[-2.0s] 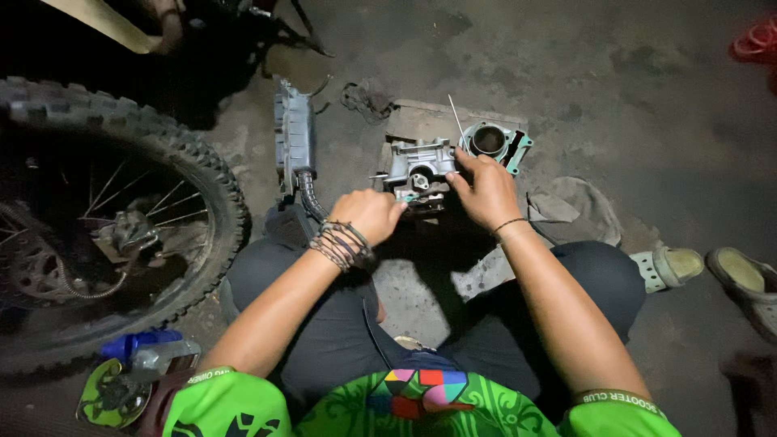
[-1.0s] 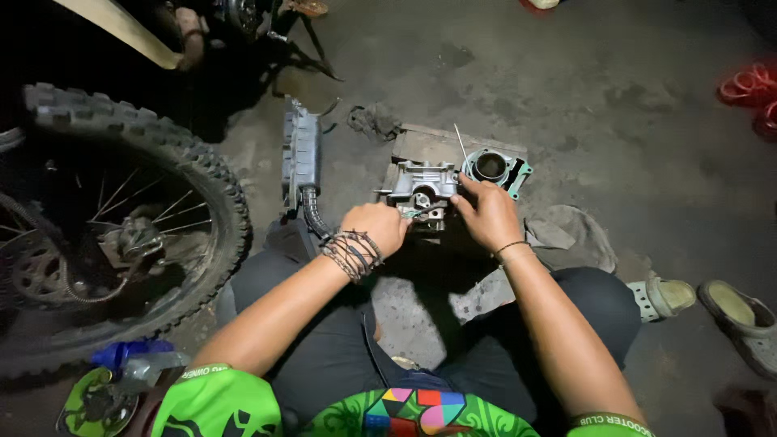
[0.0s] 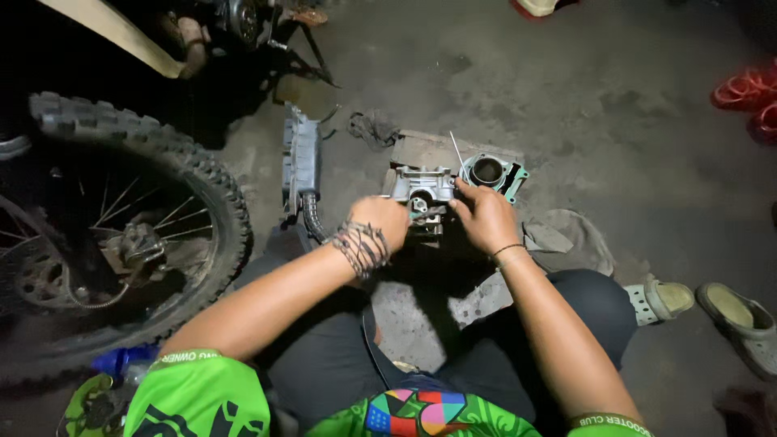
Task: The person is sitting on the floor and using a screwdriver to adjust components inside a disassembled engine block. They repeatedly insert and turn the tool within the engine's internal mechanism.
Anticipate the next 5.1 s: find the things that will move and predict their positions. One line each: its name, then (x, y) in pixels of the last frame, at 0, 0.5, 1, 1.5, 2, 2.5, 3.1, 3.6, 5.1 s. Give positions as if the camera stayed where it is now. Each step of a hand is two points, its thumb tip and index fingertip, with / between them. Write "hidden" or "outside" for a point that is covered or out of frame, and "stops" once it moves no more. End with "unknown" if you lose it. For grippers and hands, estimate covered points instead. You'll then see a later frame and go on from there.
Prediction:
teal-handled toothbrush: (415, 215) (403, 222) (404, 227) (399, 243) (405, 242) (397, 237) (362, 247) (325, 180) (417, 153)
screwdriver: (463, 168) (463, 166) (462, 168) (461, 168) (461, 167) (463, 168) (461, 167) (507, 158) (445, 233)
left hand: (398, 222)/(390, 227) (394, 230)/(376, 235) (394, 235)/(377, 240) (389, 251)/(373, 251) (397, 254)/(382, 258) (387, 244)/(374, 249) (357, 242)/(343, 249) (331, 193)/(314, 192) (412, 162)/(406, 163)
right hand: (454, 204)/(457, 181) (454, 204)/(455, 182) (454, 204)/(456, 182) (453, 202)/(454, 181) (453, 202)/(454, 180) (453, 204)/(454, 181) (453, 201)/(454, 179) (477, 202)/(491, 166) (434, 283)/(446, 236)

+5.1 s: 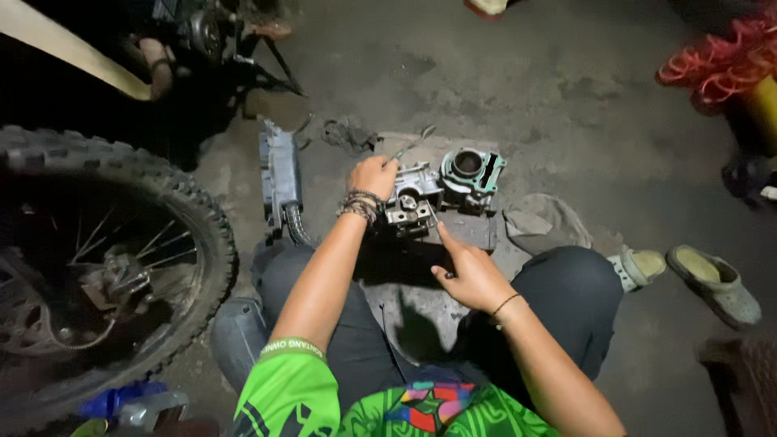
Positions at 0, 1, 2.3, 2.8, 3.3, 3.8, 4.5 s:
left hand: (397, 162)/(390, 164) (400, 170)/(397, 181) stops
right hand: (433, 275)/(439, 229) (437, 273)/(436, 223) (449, 270)/(447, 226) (451, 260)/(444, 216) (465, 271)/(453, 232) (461, 259)/(449, 222) (462, 254)/(446, 219)

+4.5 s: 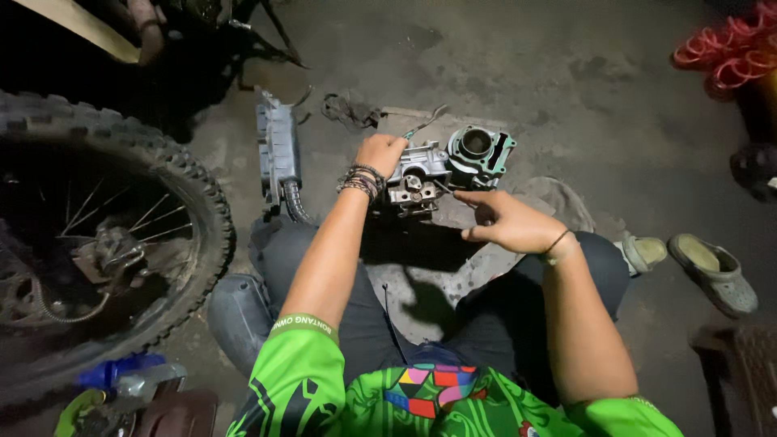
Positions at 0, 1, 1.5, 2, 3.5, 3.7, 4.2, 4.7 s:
right hand: (466, 233)/(450, 196) (469, 245)/(454, 204) (459, 239)/(453, 198) (450, 228)/(442, 184) (464, 258)/(456, 214) (453, 230)/(447, 187) (467, 248)/(454, 203) (457, 262)/(455, 215)

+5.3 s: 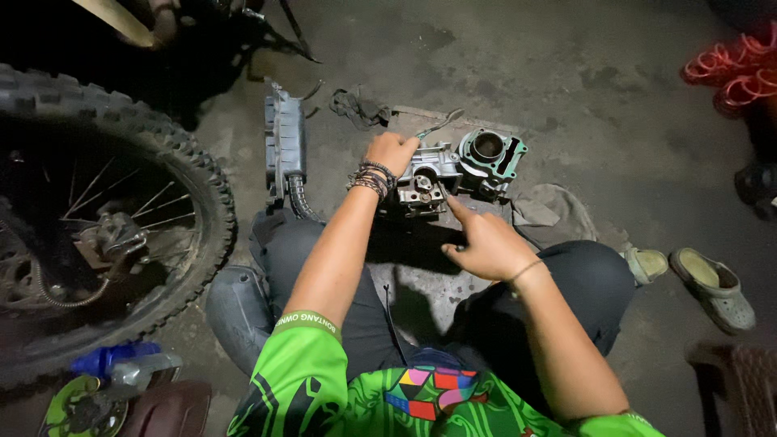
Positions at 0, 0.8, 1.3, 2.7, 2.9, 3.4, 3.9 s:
right hand: (447, 248)/(448, 201) (424, 237)/(438, 188) (427, 245)/(440, 197) (429, 234)/(440, 188) (433, 250)/(444, 203) (426, 241)/(440, 198) (423, 234)/(437, 195)

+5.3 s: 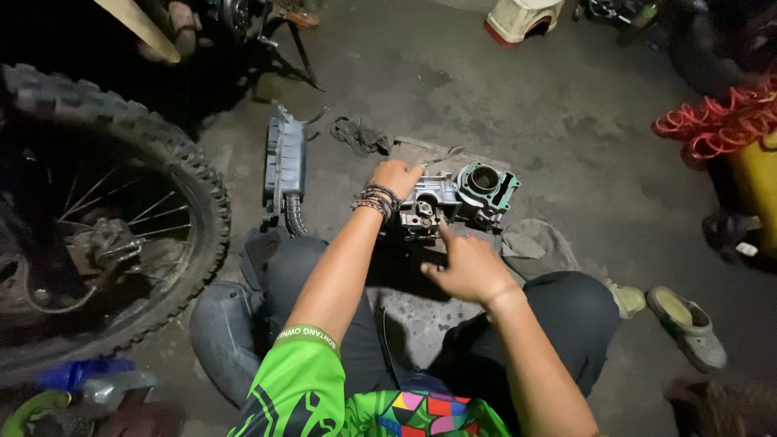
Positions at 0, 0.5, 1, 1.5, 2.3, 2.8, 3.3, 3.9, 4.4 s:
screwdriver: (442, 223) (440, 220) (442, 224) (437, 216) (439, 216) (442, 215) (430, 212) (418, 223) (419, 223)
right hand: (423, 268)/(438, 231) (420, 264)/(438, 223) (425, 266)/(441, 228) (421, 257)/(436, 216) (434, 264)/(438, 216) (432, 263)/(442, 221) (411, 254)/(427, 219) (397, 269)/(417, 229) (400, 270)/(418, 228)

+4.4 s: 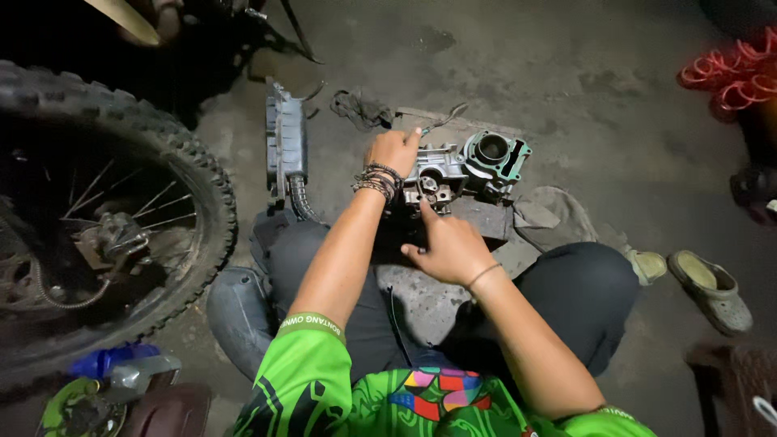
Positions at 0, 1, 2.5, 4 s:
screwdriver: (424, 200) (414, 198) (430, 222) (423, 197)
right hand: (406, 250)/(423, 205) (399, 250)/(415, 203) (406, 268)/(424, 227) (390, 248)/(422, 205)

